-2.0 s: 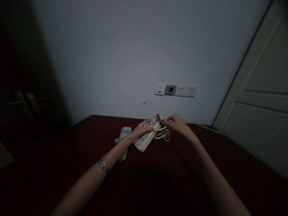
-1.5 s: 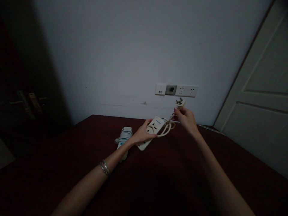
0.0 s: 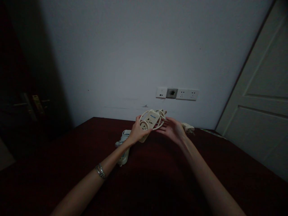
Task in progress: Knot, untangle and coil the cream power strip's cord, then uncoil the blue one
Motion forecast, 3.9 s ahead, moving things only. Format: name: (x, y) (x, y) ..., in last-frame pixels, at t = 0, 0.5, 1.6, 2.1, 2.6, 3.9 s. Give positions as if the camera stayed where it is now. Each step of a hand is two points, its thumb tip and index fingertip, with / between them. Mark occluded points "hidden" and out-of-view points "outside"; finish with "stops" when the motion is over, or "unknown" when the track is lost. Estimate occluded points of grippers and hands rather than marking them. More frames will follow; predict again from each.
left hand: (152, 130)/(144, 116) (152, 129)/(143, 122) (154, 130)/(153, 125) (154, 130)/(149, 124) (155, 131)/(147, 124) (152, 132)/(146, 121)

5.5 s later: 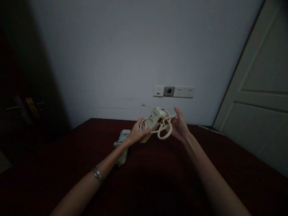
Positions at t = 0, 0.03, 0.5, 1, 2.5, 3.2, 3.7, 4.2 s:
cream power strip: (151, 123) (150, 122) (148, 122) (148, 124) (146, 124) (144, 124) (143, 123) (142, 128)
left hand: (152, 130)/(148, 121) (151, 129)/(147, 120) (150, 127)/(146, 117) (149, 126)/(146, 118) (152, 129)/(143, 121) (151, 128)/(142, 120) (150, 127)/(144, 118) (148, 126)/(146, 121)
right hand: (170, 110)/(161, 116) (169, 110)/(160, 115) (160, 119)/(158, 120) (161, 122)/(158, 121) (156, 122)/(155, 123) (150, 126)/(152, 116) (152, 124)/(152, 115) (153, 125)/(153, 119)

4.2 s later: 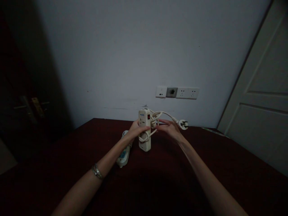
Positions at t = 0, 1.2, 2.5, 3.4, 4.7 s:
cream power strip: (144, 130) (146, 134) (144, 134) (149, 128) (133, 123)
left hand: (150, 127)/(148, 122) (149, 129)/(150, 129) (151, 129)/(149, 126) (146, 135)/(148, 121) (139, 119)/(133, 116)
right hand: (156, 127)/(155, 120) (155, 132)/(153, 132) (154, 125)/(153, 124) (159, 121)/(158, 125) (139, 139)/(137, 146)

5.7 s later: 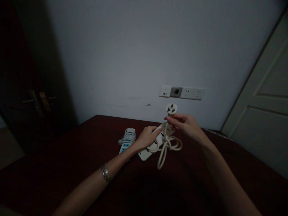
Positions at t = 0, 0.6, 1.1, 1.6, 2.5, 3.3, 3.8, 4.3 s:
cream power strip: (156, 142) (159, 144) (159, 135) (158, 133) (155, 138) (159, 132) (156, 133) (158, 134)
left hand: (161, 129)/(162, 133) (164, 135)/(167, 137) (155, 126)/(155, 130) (150, 133)/(153, 128) (151, 135)/(149, 136) (137, 119)/(138, 120) (135, 121)/(137, 121) (132, 126)/(130, 125)
right hand: (166, 119)/(168, 124) (162, 121)/(161, 126) (169, 115)/(171, 117) (164, 118)/(165, 116) (162, 130)/(161, 136) (167, 133)/(168, 132) (166, 134)/(166, 133) (172, 134)/(173, 134)

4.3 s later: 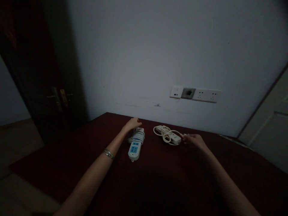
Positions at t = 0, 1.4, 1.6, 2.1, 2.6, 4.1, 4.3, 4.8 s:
cream power strip: (168, 135) (179, 143) stops
blue and white power strip: (137, 143) (152, 133) (154, 132) (171, 138) (169, 143) (171, 143) (170, 144) (162, 153)
left hand: (142, 125)/(140, 124) (157, 119)/(146, 111) (159, 119)/(146, 109) (157, 136)/(157, 136) (160, 140)/(161, 145) (167, 145)/(162, 152) (166, 144)/(162, 148) (148, 127)/(146, 128)
right hand: (183, 137)/(184, 137) (150, 143)/(154, 127) (151, 144)/(155, 126) (172, 146)/(168, 138) (169, 152)/(168, 143) (170, 151)/(171, 143) (170, 151)/(170, 143) (175, 161)/(170, 156)

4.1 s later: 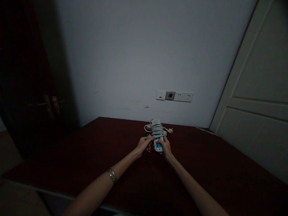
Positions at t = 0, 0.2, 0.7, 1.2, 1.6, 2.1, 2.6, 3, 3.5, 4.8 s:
blue and white power strip: (158, 135) (157, 136) (151, 143) (161, 134) (166, 130) (164, 148) (167, 132) (155, 133) (155, 132) (161, 137)
left hand: (154, 137)/(151, 143) (154, 136)/(151, 140) (139, 125)/(137, 126) (132, 124)/(131, 129) (129, 123)/(129, 128) (115, 122)/(117, 126) (106, 125)/(110, 125) (115, 120)/(116, 119) (142, 137)/(145, 148) (141, 117)/(143, 118)
right hand: (157, 142)/(158, 136) (157, 142)/(158, 136) (161, 148)/(158, 146) (168, 140)/(166, 136) (169, 135)/(169, 132) (174, 149)/(169, 147) (172, 137)/(169, 134) (160, 138)/(158, 136) (160, 137)/(158, 134) (169, 141)/(165, 137)

